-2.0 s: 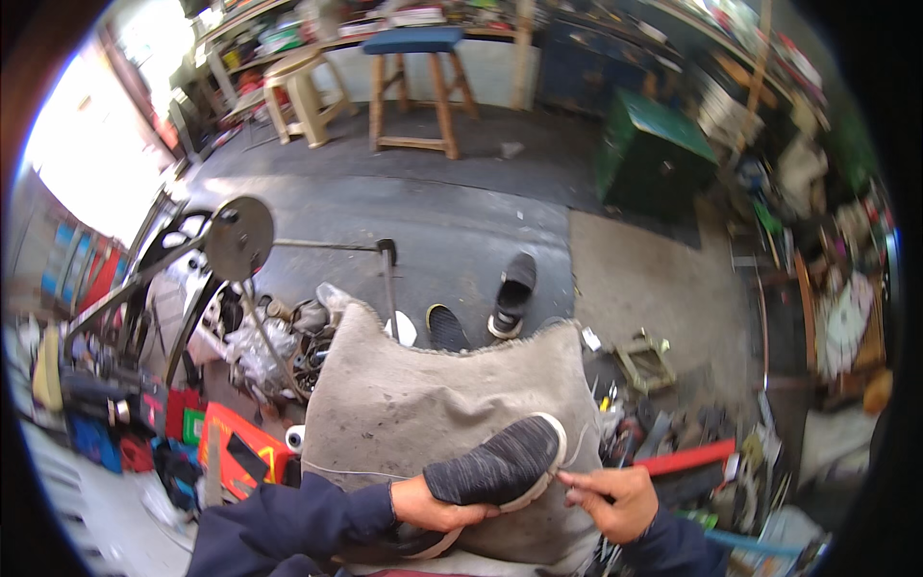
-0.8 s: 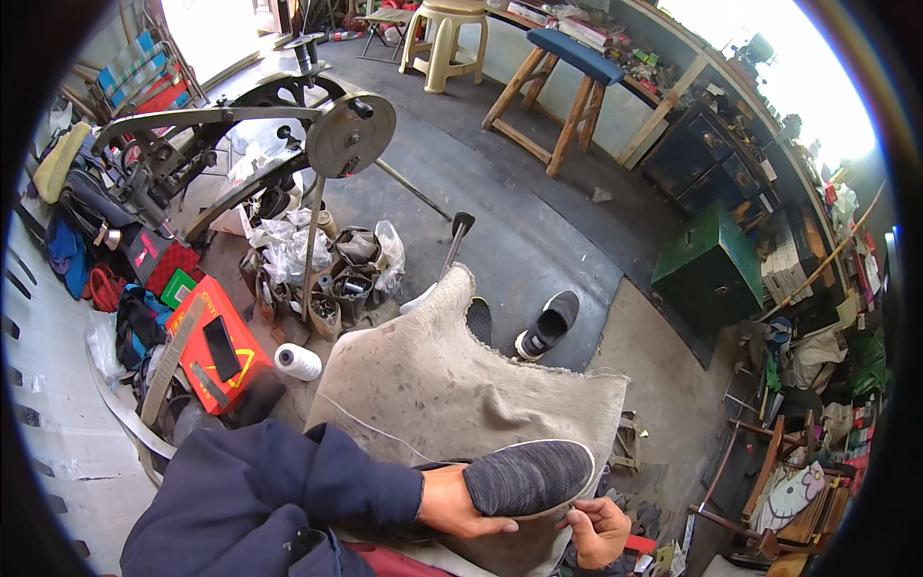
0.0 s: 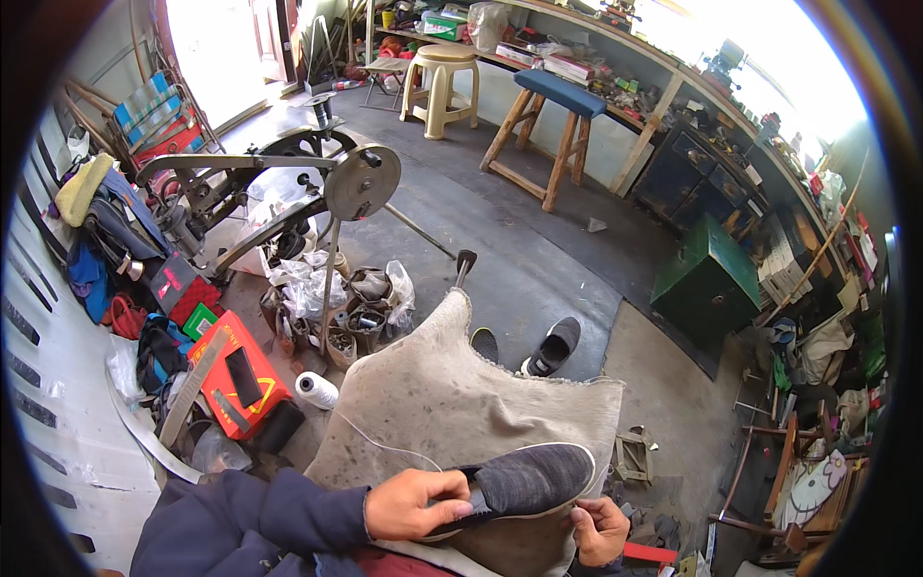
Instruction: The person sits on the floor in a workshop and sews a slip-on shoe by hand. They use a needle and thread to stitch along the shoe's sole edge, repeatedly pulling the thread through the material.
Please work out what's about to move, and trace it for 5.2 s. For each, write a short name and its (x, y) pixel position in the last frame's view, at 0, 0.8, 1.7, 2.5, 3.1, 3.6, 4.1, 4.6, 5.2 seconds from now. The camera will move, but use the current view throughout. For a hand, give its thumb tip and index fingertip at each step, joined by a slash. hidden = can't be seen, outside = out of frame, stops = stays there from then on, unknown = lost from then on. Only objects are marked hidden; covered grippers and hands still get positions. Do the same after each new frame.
dark knit slip-on shoe with white sole: (512, 486) (513, 479) (505, 460) (526, 473) (535, 480) (543, 485) (537, 494) (536, 494) (512, 478)
stitching awl: (575, 508) (584, 503) (574, 488) (622, 506) (571, 483) (575, 504) (571, 474) (569, 518) (558, 504)
white sewing thread: (397, 449) (406, 459) (401, 455) (575, 490) (389, 426) (561, 485) (449, 421) (465, 429) (362, 430)
left hand: (464, 513)/(462, 507) (535, 532)/(560, 478) (533, 502)/(546, 458) (507, 499)/(521, 468) (316, 390)/(319, 393) (526, 484)/(528, 482) (560, 471)/(566, 469) (562, 460)/(570, 456) (317, 423)/(323, 418)
right hand: (573, 510)/(575, 507) (583, 505)/(585, 509) (560, 485)/(590, 497) (637, 509)/(616, 516) (534, 473)/(567, 477) (578, 524)/(568, 496) (566, 467)/(570, 458) (565, 526)/(561, 527) (542, 494)/(550, 502)

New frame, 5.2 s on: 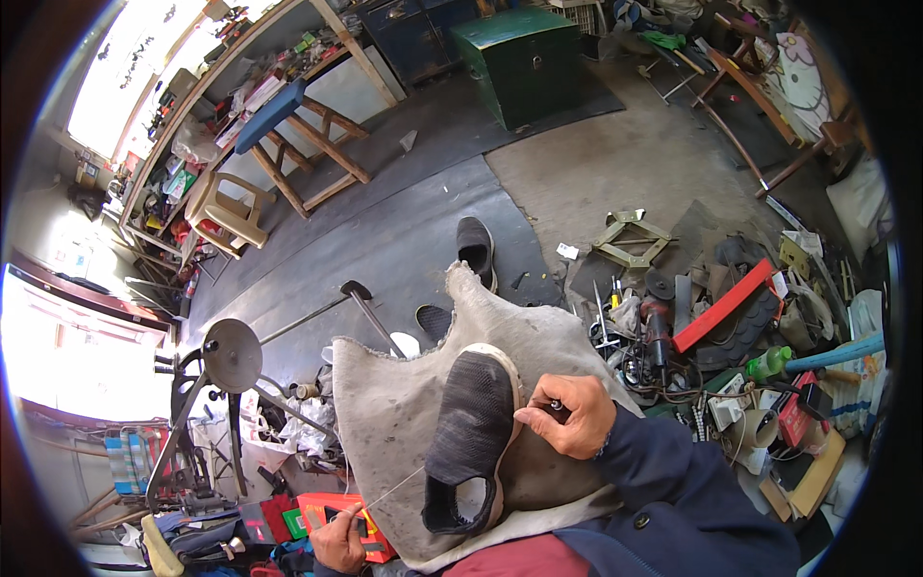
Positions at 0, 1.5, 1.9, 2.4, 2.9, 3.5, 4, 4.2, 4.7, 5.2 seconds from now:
dark knit slip-on shoe with white sole: (473, 436) (471, 439) (474, 431) (466, 434) (461, 433) (449, 437) (448, 440) (448, 438) (451, 436) (465, 427)
stitching awl: (548, 407) (542, 419) (545, 418) (568, 358) (512, 418) (497, 412) (495, 407) (493, 405) (494, 404) (511, 407)
white sewing thread: (394, 488) (387, 478) (378, 477) stops
left hand: (358, 516)/(359, 509) (327, 506)/(312, 495) (516, 485)/(507, 435) (458, 438)/(474, 416) (449, 433)/(479, 422) (422, 416)/(461, 407) (417, 410)/(457, 402) (416, 410)/(456, 402) (423, 413)/(467, 407) (454, 426)/(473, 405)
right hand: (520, 417)/(539, 412) (514, 417)/(532, 413) (515, 418)/(532, 413) (565, 369)/(564, 351) (523, 431)/(499, 401) (516, 420)/(484, 392) (516, 420)/(486, 390) (516, 417)/(484, 388) (518, 418)/(488, 390) (528, 420)/(502, 393)

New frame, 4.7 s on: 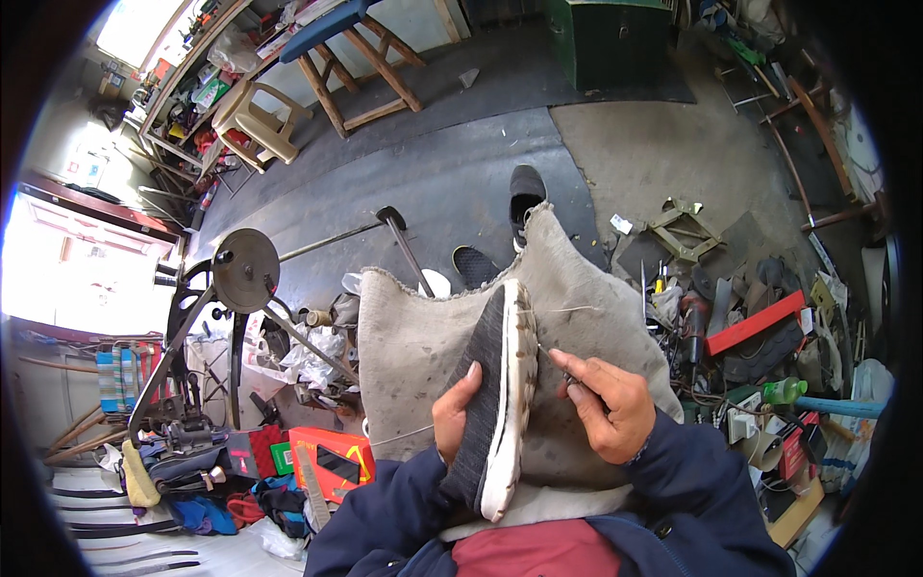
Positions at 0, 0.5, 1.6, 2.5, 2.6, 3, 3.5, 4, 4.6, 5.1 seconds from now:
dark knit slip-on shoe with white sole: (498, 397) (518, 389) (518, 391) (516, 394) (516, 396) (502, 411) (446, 474) (512, 433) (504, 426) (492, 411)
stitching awl: (561, 369) (580, 376) (614, 364) (618, 354) (620, 355) (627, 356) (627, 359) (636, 359) (615, 371) (611, 335)
white sewing thread: (401, 434) (401, 434) (401, 434) (401, 434) (401, 434) (401, 434) (389, 460) (432, 441) (433, 441) (441, 441)
left hand: (469, 365)/(519, 366) (508, 387)/(527, 365) (562, 429)/(571, 383) (575, 416)/(590, 361) (577, 415)/(588, 360) (574, 425)/(573, 361) (494, 474)/(496, 476) (581, 448)/(570, 371) (584, 425)/(568, 352) (574, 409)/(557, 350)
right hand: (582, 389)/(559, 353) (594, 393)/(575, 358) (633, 372)/(611, 361) (615, 354)/(613, 359) (616, 352)/(614, 357) (627, 361)/(622, 355) (623, 366)/(619, 358) (636, 368)/(626, 358) (612, 374)/(610, 370) (599, 349)/(617, 337)

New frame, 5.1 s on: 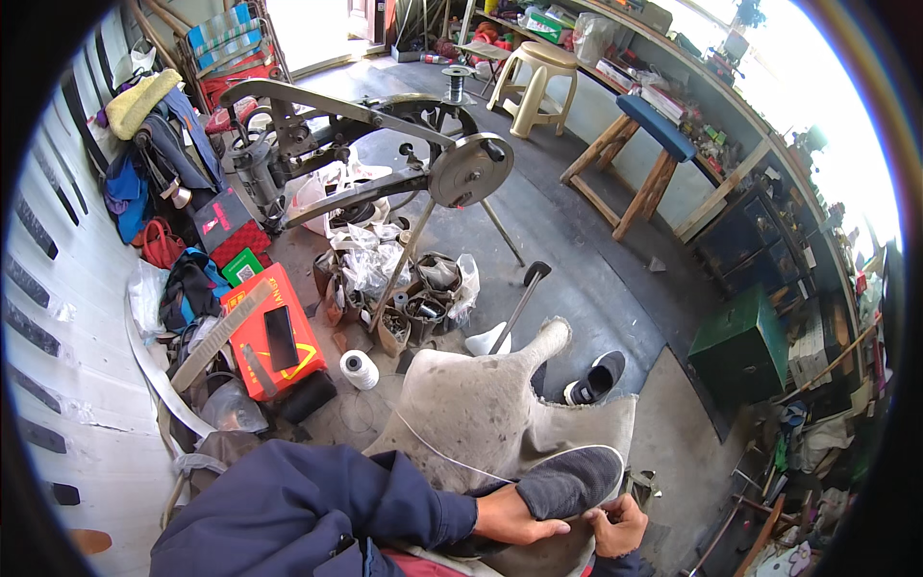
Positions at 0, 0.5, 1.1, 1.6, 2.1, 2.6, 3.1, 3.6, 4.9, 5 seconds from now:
dark knit slip-on shoe with white sole: (548, 492) (555, 493) (572, 499) (579, 506) (582, 518) (576, 520) (565, 510) (564, 508) (541, 497) (540, 496)
stitching awl: (601, 509) (617, 532) (594, 512) (597, 511) (605, 522) (579, 515) (591, 518) (603, 522) (587, 514) (585, 513)
white sewing thread: (450, 460) (447, 459) (442, 455) (433, 435) (502, 432) (513, 426) (511, 427) (503, 423) (475, 460) (469, 457)
left hand: (562, 530)/(583, 489) (562, 526)/(581, 487) (542, 530)/(564, 498) (367, 377)/(342, 398) (577, 516)/(599, 513) (591, 503)/(597, 502) (597, 475)/(594, 472) (595, 476)/(594, 472) (462, 449)/(443, 505) (461, 451)/(430, 503)
right hand: (588, 509)/(602, 513) (629, 549)/(619, 513) (570, 509)/(593, 519) (570, 503)/(594, 509) (597, 530)/(612, 515) (573, 527)/(585, 505) (615, 531)/(606, 526) (596, 515)/(594, 515) (564, 507)/(583, 515) (564, 506)/(580, 519)

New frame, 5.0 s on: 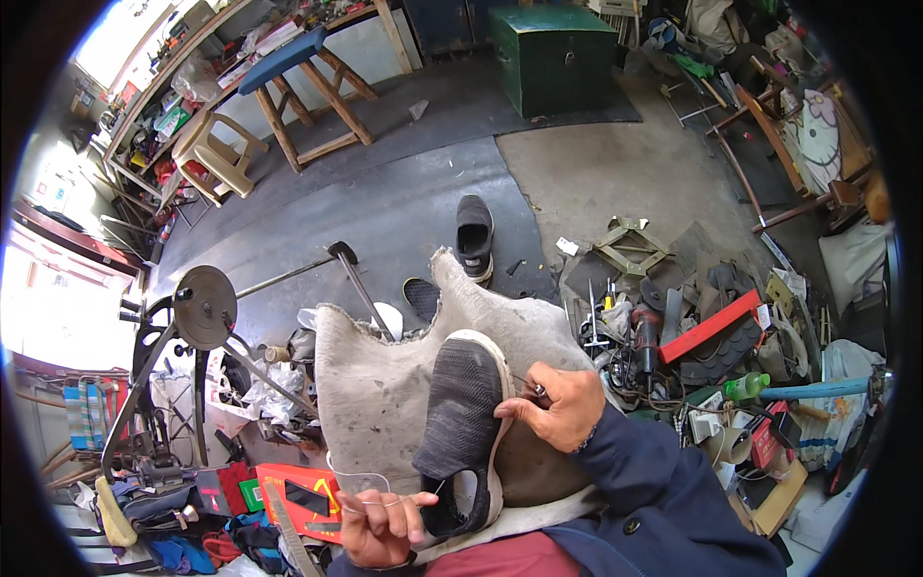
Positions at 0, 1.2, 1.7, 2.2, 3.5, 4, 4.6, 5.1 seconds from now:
dark knit slip-on shoe with white sole: (464, 430) (464, 427) (455, 422) (453, 423) (473, 407) (473, 403) (480, 416) (471, 423)
stitching awl: (532, 387) (535, 394) (546, 366) (505, 415) (520, 371) (534, 362) (555, 365) (560, 363)
white sewing thread: (366, 476) (365, 455) (365, 455) (365, 455) (365, 455) (365, 455) (360, 457) (390, 460)
left hand: (330, 494)/(376, 532) (460, 517)/(441, 477) (454, 433)/(465, 411) (456, 439)/(464, 415) (496, 435)/(494, 379) (498, 431)/(489, 370) (452, 474)/(443, 475) (496, 463)/(481, 421)
right hand: (500, 409)/(535, 395) (502, 410)/(535, 395) (539, 389)/(536, 354) (521, 435)/(490, 402) (529, 379)/(520, 369) (532, 369)/(535, 364) (559, 372)/(560, 366) (563, 373)/(559, 365)

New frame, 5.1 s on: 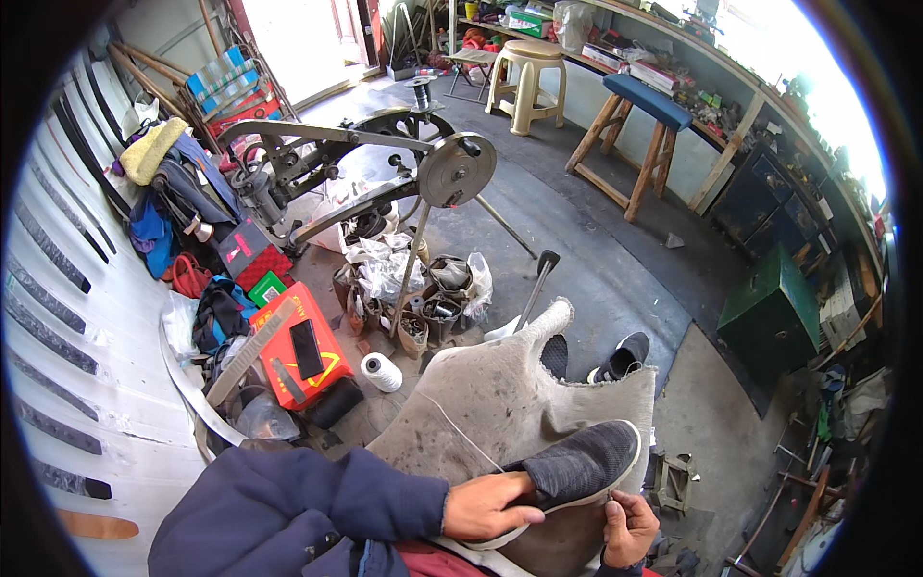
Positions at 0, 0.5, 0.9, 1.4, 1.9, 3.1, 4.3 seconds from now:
stitching awl: (611, 499) (620, 496) (617, 490) (622, 500) (633, 499) (608, 477) hidden
white sewing thread: (461, 433) (467, 432) (465, 432) (463, 428) (473, 433) (431, 432) (594, 452)
left hand: (539, 517)/(555, 482) (576, 523)/(598, 470) (578, 513)/(594, 460) (573, 512)/(596, 468) (575, 497)/(584, 455) (393, 406)/(379, 426) (598, 441)/(591, 436)
right hand: (608, 506)/(608, 499) (623, 499)/(622, 502) (616, 494)/(617, 495) (602, 501)/(618, 501) (635, 504)/(639, 502) (575, 473)/(608, 475) (653, 491)/(636, 485)

